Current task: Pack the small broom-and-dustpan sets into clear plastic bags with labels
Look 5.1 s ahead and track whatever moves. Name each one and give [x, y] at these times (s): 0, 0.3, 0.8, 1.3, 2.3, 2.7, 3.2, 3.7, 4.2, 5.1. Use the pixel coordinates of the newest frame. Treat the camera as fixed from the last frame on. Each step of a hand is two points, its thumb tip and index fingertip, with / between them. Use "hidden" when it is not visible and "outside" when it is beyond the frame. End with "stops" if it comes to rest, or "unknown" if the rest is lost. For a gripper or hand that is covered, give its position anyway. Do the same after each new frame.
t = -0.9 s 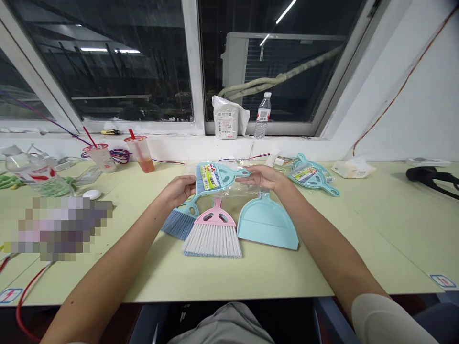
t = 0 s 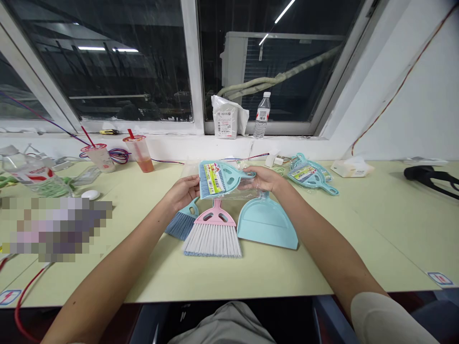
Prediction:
teal broom-and-dustpan set in clear bag: [222, 179] [224, 179] [225, 182] [225, 182] [221, 180] [226, 192] [228, 191] [226, 195] [226, 199] [227, 202]
left hand: [202, 180]/[207, 177] [203, 181]/[206, 178] [207, 184]/[211, 176] [204, 182]/[204, 180] [197, 179]/[196, 171] [207, 181]/[204, 174] [204, 173]/[204, 177] [209, 179]/[203, 172] [205, 178]/[202, 177] [209, 181]/[210, 184]
right hand: [243, 172]/[239, 171] [244, 169]/[244, 169] [245, 170]/[241, 162] [250, 178]/[244, 175] [254, 163]/[256, 168] [245, 169]/[240, 162] [244, 169]/[243, 172] [241, 178]/[237, 168] [238, 179]/[237, 173] [238, 177]/[238, 174]

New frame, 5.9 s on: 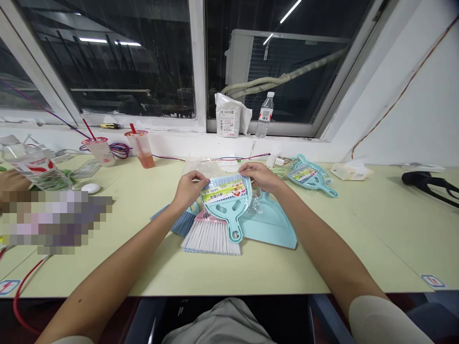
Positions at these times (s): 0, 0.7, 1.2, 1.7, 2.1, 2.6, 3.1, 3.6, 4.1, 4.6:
teal broom-and-dustpan set in clear bag: [227, 199] [224, 199] [228, 192] [228, 194] [228, 194] [231, 203] [230, 195] [231, 186] [224, 167] [231, 164]
left hand: [210, 179]/[206, 182] [203, 179]/[203, 173] [204, 176]/[208, 178] [210, 177]/[209, 182] [212, 181]/[211, 177] [216, 183]/[209, 178] [214, 178]/[205, 175] [209, 173]/[199, 171] [198, 164]/[195, 169] [210, 173]/[206, 168]
right hand: [240, 174]/[240, 172] [241, 174]/[238, 173] [243, 177]/[242, 173] [242, 176]/[244, 174] [245, 177]/[246, 173] [222, 186]/[218, 191] [235, 176]/[233, 183] [250, 168]/[247, 165] [246, 158]/[254, 160] [248, 175]/[248, 172]

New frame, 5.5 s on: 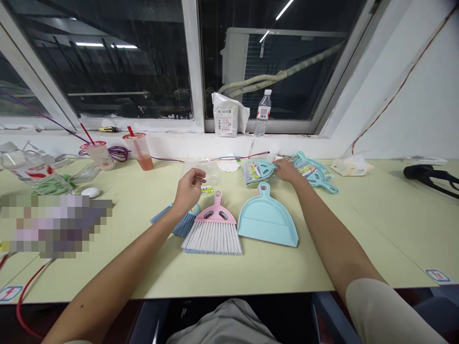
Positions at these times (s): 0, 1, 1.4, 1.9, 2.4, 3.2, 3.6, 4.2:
small teal broom with blue bristles: [184, 223] [184, 223] [184, 223] [180, 219] [176, 220] [170, 193] [234, 182] [231, 185]
teal dustpan: [268, 220] [268, 220] [268, 220] [268, 219] [270, 219] [252, 183] [240, 194] [235, 193]
left hand: [200, 183]/[205, 176] [196, 182]/[202, 182] [197, 197]/[191, 198] [185, 200]/[187, 202] [179, 201]/[183, 202] [178, 167]/[180, 168] [221, 163]/[226, 164] [224, 166]/[225, 170]

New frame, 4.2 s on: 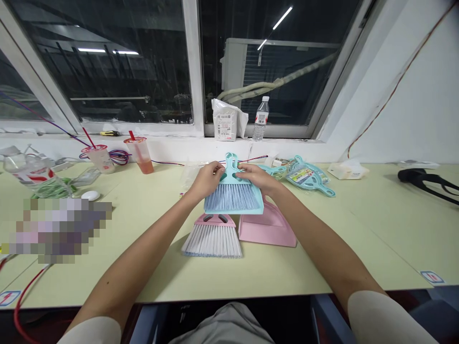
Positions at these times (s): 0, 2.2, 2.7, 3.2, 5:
small teal broom with blue bristles: [232, 188] [242, 181] [243, 182] [243, 186] [243, 182]
teal dustpan: [235, 196] [242, 186] stops
yellow-green paper label: [204, 193] [204, 193] [204, 193] [204, 193] [244, 191]
left hand: [224, 170]/[225, 174] [212, 172]/[212, 178] unknown
right hand: [234, 175]/[235, 172] [244, 165]/[246, 166] [244, 167]/[247, 167] [242, 168]/[246, 169] [240, 171]/[242, 172]

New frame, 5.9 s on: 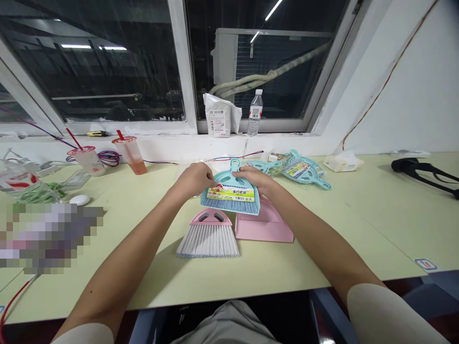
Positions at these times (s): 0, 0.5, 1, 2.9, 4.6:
small teal broom with blue bristles: [232, 188] [231, 189] [232, 186] [238, 174] hidden
teal dustpan: [232, 194] [231, 195] [232, 190] [237, 177] hidden
yellow-green paper label: [231, 194] [230, 195] [232, 190] [234, 176] hidden
left hand: [214, 185]/[212, 187] [214, 188]/[212, 190] [201, 167]/[197, 170] [176, 169]/[173, 169] [185, 155]/[183, 154]
right hand: [230, 176]/[235, 176] [231, 177]/[234, 177] [234, 175]/[237, 175] [248, 166]/[248, 164] unknown

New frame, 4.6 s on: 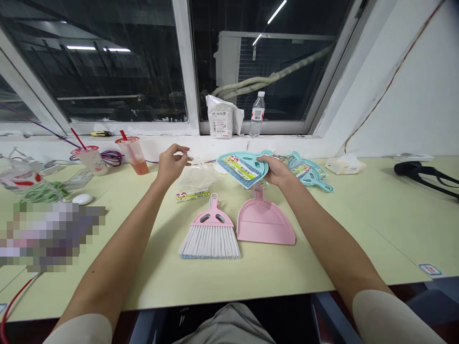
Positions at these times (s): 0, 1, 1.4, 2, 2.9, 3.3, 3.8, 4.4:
small teal broom with blue bristles: hidden [248, 163] [233, 167] [223, 170] [213, 164] [213, 163] [215, 169] [215, 169]
teal dustpan: hidden [247, 166] [232, 169] [223, 172] [213, 165] [213, 165] [215, 171] [215, 171]
yellow-green paper label: hidden [243, 162] [227, 167] [218, 170] [205, 163] [205, 162] [208, 167] [208, 168]
clear plastic bag: [204, 174] [243, 188] [249, 194] [241, 196] [233, 188] [247, 188] [251, 180] [255, 173]
left hand: [188, 156]/[186, 155] [205, 212]/[210, 210] [208, 166]/[212, 170] [210, 168]/[216, 166] [194, 165]/[201, 159] [193, 164]/[201, 160] [196, 168]/[206, 163] [197, 169]/[205, 164]

